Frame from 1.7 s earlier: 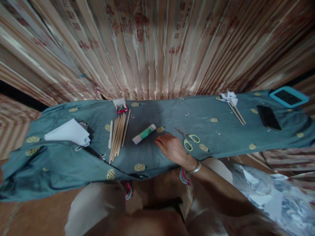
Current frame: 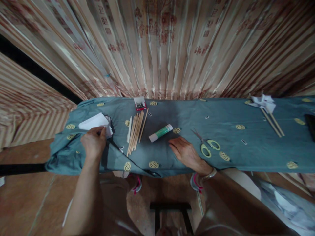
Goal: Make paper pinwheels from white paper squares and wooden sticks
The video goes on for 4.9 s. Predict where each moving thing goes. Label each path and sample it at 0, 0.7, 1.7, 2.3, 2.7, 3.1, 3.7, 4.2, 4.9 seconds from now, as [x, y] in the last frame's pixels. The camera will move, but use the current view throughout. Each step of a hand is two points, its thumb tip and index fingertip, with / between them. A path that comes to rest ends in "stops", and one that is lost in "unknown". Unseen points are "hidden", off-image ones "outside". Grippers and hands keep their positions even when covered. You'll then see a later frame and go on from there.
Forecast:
white paper square: [95, 123] [95, 123] [195, 146] [188, 145] [195, 145] [198, 150] [191, 155] [192, 145] [186, 152]
left hand: [104, 129]/[103, 128] [100, 129]/[99, 129] [181, 138]/[175, 138] [177, 155]/[181, 153] [179, 152]/[180, 152] [184, 148]/[176, 149] [182, 153]/[185, 144] [182, 150]/[183, 151] [177, 151]/[180, 143]
right hand: [171, 145]/[168, 145] [171, 145]/[168, 144] [193, 138]/[189, 138] [202, 150]/[192, 149] [205, 144]/[197, 139] [198, 146]/[195, 146] [189, 148]/[185, 143] [202, 135]/[195, 137] [188, 145]/[185, 143]

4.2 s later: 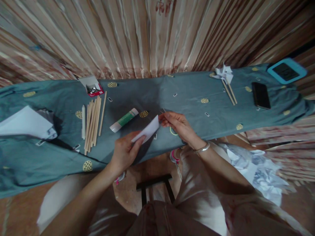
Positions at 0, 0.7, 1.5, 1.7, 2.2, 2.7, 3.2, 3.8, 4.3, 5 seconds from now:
white paper square: [147, 131] [148, 139] [150, 139] [150, 139] [150, 139] [151, 138] [149, 137] [149, 137] [148, 138] [147, 135]
left hand: [143, 138]/[147, 137] [142, 139]/[144, 129] [150, 135]/[152, 126] [150, 135]/[151, 125] [150, 135]/[152, 125] [150, 137]/[153, 127] [153, 142]/[156, 137] [150, 142]/[155, 135] [136, 141]/[143, 134] [134, 144]/[138, 141]
right hand: [162, 117]/[158, 120] [155, 129]/[152, 127] [158, 130]/[149, 129] [160, 131]/[152, 131] [166, 137]/[158, 138] [168, 125]/[161, 125] [151, 122]/[150, 122] [147, 115]/[150, 116] [157, 127]/[152, 128] [152, 146]/[149, 145]

